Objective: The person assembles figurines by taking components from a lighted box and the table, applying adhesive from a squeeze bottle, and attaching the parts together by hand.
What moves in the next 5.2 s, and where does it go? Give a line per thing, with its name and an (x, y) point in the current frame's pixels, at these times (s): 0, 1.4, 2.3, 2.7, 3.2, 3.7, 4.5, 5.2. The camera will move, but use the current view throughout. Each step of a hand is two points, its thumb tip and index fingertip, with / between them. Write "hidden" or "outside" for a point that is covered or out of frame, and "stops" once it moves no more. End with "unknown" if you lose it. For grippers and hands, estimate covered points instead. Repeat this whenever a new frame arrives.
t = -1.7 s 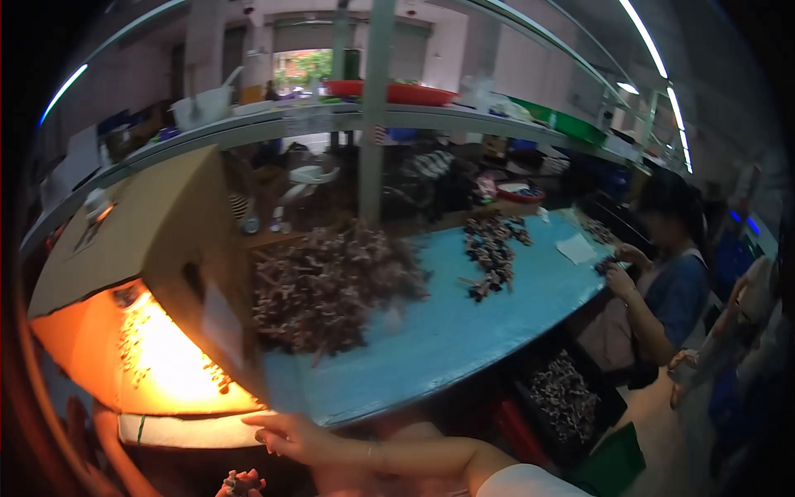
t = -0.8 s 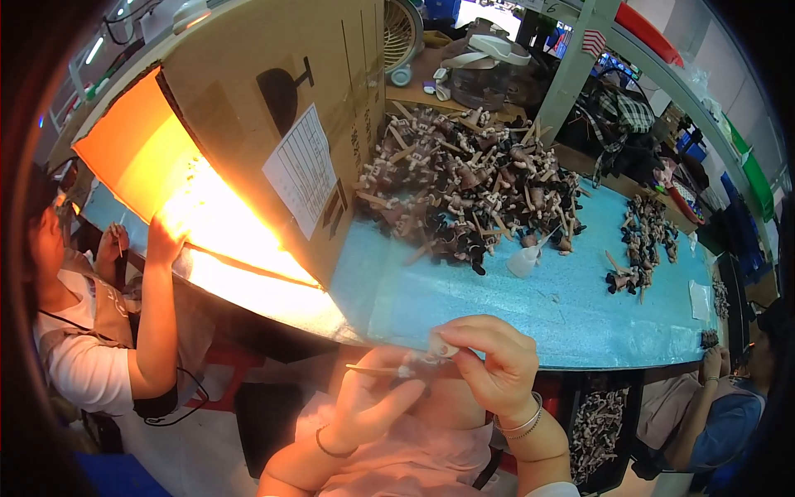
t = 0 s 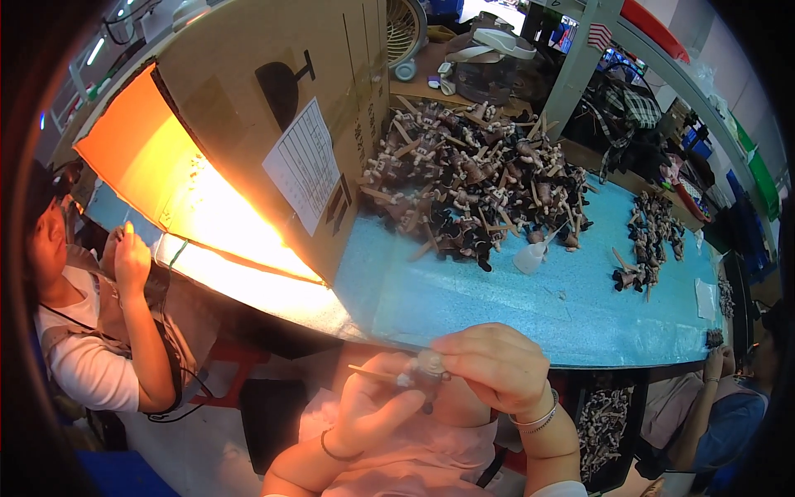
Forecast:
small figurine with tan sword: (419, 379) (412, 339) (480, 386) (482, 370) (485, 364) (483, 354) (476, 376) (484, 364)
small beige figurine piece: (430, 362) (415, 326) (474, 374) (476, 358) (480, 351) (476, 341) (476, 364) hidden
left hand: (414, 393)/(414, 378) (420, 356)/(408, 337) (467, 385)/(459, 357) (485, 419)/(468, 338) (481, 419)/(461, 333) (474, 405)/(433, 323) (464, 401)/(466, 354) (471, 402)/(467, 339)
right hand: (451, 361)/(446, 357) (429, 369)/(428, 327) (467, 426)/(479, 350) (465, 413)/(485, 337) (460, 401)/(482, 332) (496, 376)/(467, 324) (492, 381)/(488, 343) (498, 368)/(497, 327)

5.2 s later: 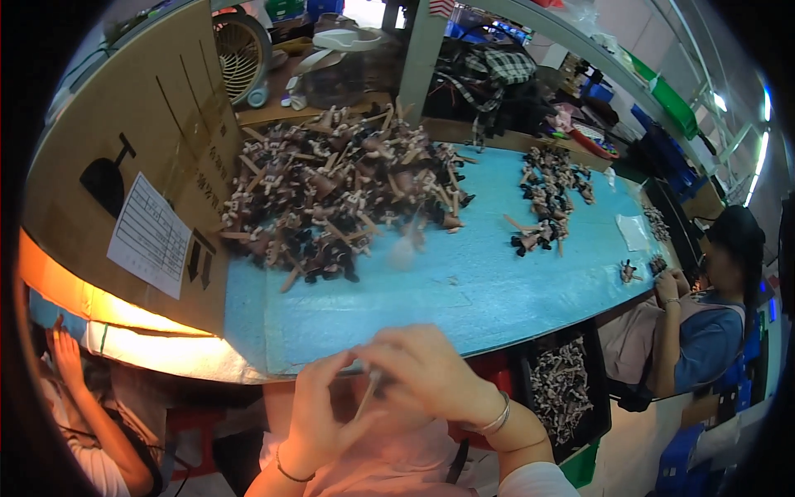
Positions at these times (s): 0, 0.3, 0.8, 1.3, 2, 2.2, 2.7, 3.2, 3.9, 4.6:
small figurine with tan sword: (378, 379) (521, 237) hidden hidden hidden hidden hidden hidden hidden hidden
small figurine with tan sword: hidden hidden hidden (300, 275) (311, 314) (307, 315) (307, 323) (310, 372) stops
translucent glue squeeze bottle: (402, 252) (402, 252) (402, 252) (412, 256) (409, 310) (430, 300) (455, 295) (439, 419) (422, 424) (432, 432)
left hand: (382, 417)/(349, 360) (371, 382)/(345, 330) (297, 252)/(274, 221) (287, 302)/(281, 281) (310, 327)/(290, 311) (310, 329)/(296, 310) (312, 339)/(308, 325) (319, 376)/(287, 374) (320, 373)/(293, 375) (316, 374)/(284, 375)
right hand: (399, 377)/(374, 341) (514, 246)/(524, 217) (519, 225)/(531, 195) (406, 268)/(415, 250) (408, 321)/(420, 296) (430, 304)/(435, 287) (471, 296)/(463, 280) (452, 460)/(472, 390) (433, 469)/(453, 400) (449, 471)/(466, 405)

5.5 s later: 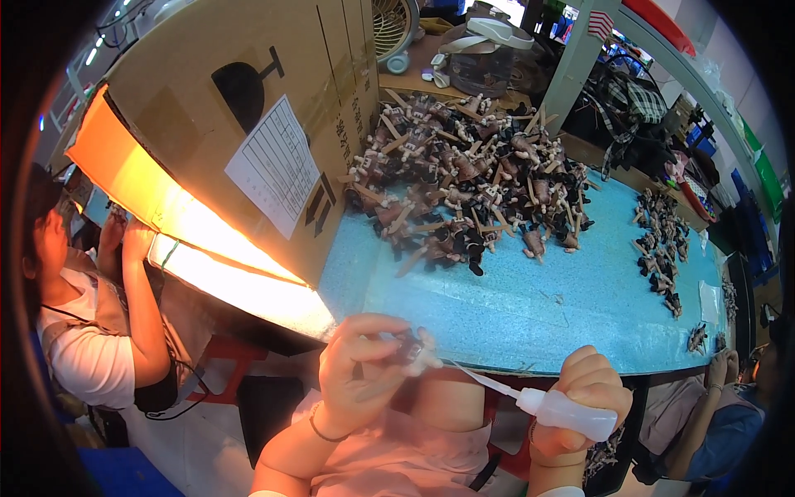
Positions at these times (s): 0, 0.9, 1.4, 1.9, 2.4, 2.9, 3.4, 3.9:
small figurine with tan sword: (411, 352) (414, 350) (376, 348) (221, 360) (223, 366) (269, 364) (309, 377) (305, 352)
translucent glue squeeze bottle: (568, 414) (572, 405) (529, 276) hidden hidden hidden hidden hidden
small beige figurine piece: hidden hidden hidden hidden hidden (269, 353) (310, 368) (305, 341)
left hand: (412, 362)/(392, 346) (408, 358)/(394, 346) (379, 360)/(358, 344) (237, 367)/(212, 360) (237, 374)/(215, 364) (289, 388)/(281, 358) (319, 402)/(314, 372) (324, 369)/(294, 352)
right hand: (550, 464)/(575, 393) (546, 439)/(575, 387) (528, 282)/(539, 265) (266, 302)/(255, 288) (257, 194)/(263, 190) (282, 347)/(270, 330) (333, 372)/(315, 360) (319, 377)/(306, 356)

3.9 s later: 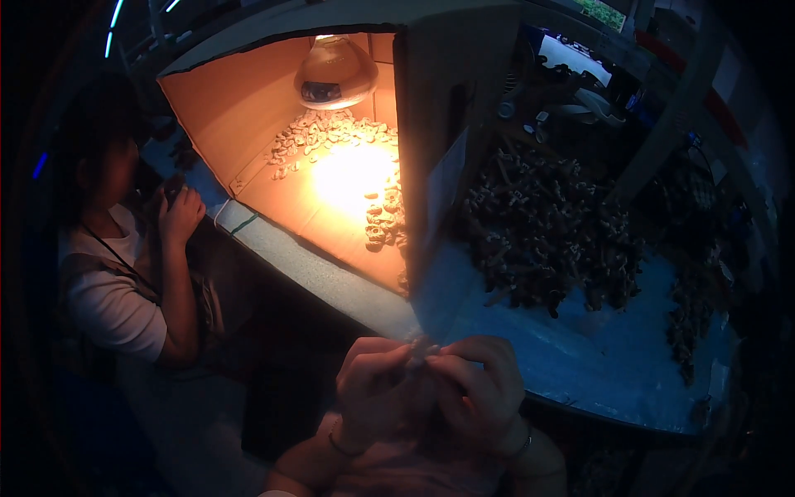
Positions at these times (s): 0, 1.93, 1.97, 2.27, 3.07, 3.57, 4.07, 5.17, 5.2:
small figurine with tan sword: (419, 355) (507, 380) (510, 378) (516, 375) (506, 403) (531, 401) (682, 342) hidden hidden
translucent glue squeeze bottle: hidden (597, 320) (597, 320) (597, 320) (597, 320) (597, 320) (597, 320) (578, 353) (577, 353)
small beige figurine piece: (421, 345) (503, 368) (505, 366) (512, 364) hidden hidden hidden hidden hidden
left hand: (423, 374)/(403, 354) (492, 422)/(474, 333) (492, 422)/(472, 335) (500, 419)/(472, 331) (495, 413)/(502, 381) (499, 417)/(519, 375) (499, 334)/(502, 309) (479, 325)/(469, 305) (481, 326)/(472, 305)
right hand: (429, 380)/(434, 359) (483, 414)/(502, 348) (494, 414)/(503, 347) (528, 398)/(506, 341) (493, 424)/(512, 382) (533, 414)/(551, 373) (668, 341)/(688, 335) (564, 360)/(571, 344) (563, 361)/(570, 344)

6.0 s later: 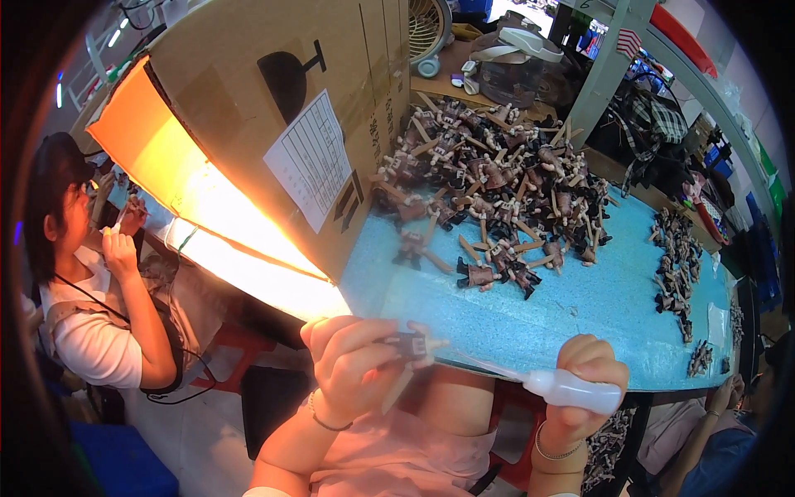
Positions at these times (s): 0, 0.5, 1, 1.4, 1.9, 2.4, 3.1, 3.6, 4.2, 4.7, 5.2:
small figurine with tan sword: (411, 345) (413, 358) (415, 359) (414, 357) (409, 354) (405, 352) (404, 359) (397, 344) (365, 322) (250, 344) (229, 359)
translucent glue squeeze bottle: (574, 390) (561, 433) (556, 430) (565, 430) (568, 428) (555, 428) (566, 419) (590, 388) hidden hidden hidden
left hand: (410, 349)/(392, 348) (409, 354)/(389, 357) (408, 357)/(390, 360) (412, 355)/(389, 357) (410, 358)/(382, 352) (418, 369)/(380, 348) (419, 379)/(379, 352) (405, 360)/(382, 338) (379, 333)/(370, 320) (265, 360)/(252, 346) (232, 364)/(232, 351)
right hand: (554, 430)/(576, 370) (531, 482)/(569, 413) (524, 480)/(559, 414) (548, 480)/(576, 409) (548, 483)/(570, 409) (538, 484)/(561, 407) (534, 456)/(570, 392) (601, 418)/(593, 367) (598, 278)/(611, 280) (303, 283)/(287, 253) (351, 185)/(357, 189)

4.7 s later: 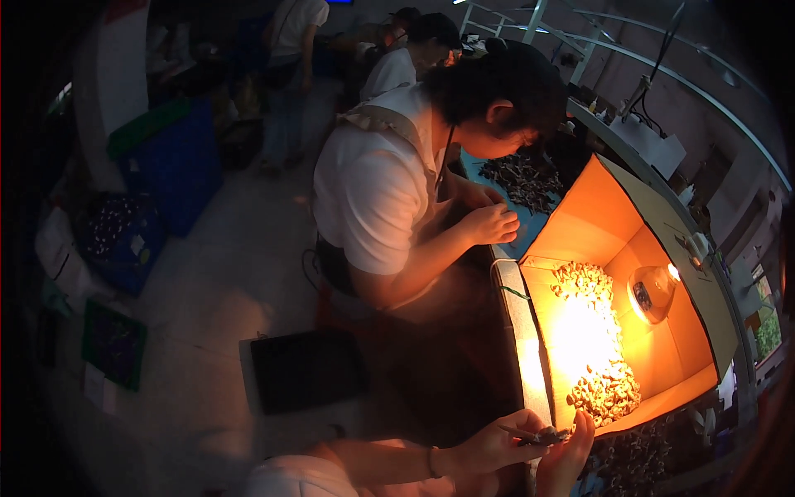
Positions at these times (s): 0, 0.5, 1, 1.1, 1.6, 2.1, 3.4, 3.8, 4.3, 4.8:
small figurine with tan sword: (544, 437) (492, 410) (495, 412) (497, 414) (522, 445) (553, 490) outside outside outside outside
small beige figurine piece: hidden hidden hidden hidden hidden outside outside (578, 496) (571, 495) hidden
left hand: (542, 453)/(544, 440) (498, 419)/(498, 409) (501, 420)/(498, 413) (502, 423)/(499, 416) (524, 454)/(522, 443) outside/(549, 490) outside outside/(557, 491) outside/(557, 492) outside/(550, 490)
right hand: (560, 430)/(583, 416) (584, 392)/(581, 397) (596, 382)/(594, 386) (587, 376)/(586, 378) (558, 493)/(562, 485) outside outside outside outside outside/(577, 494)

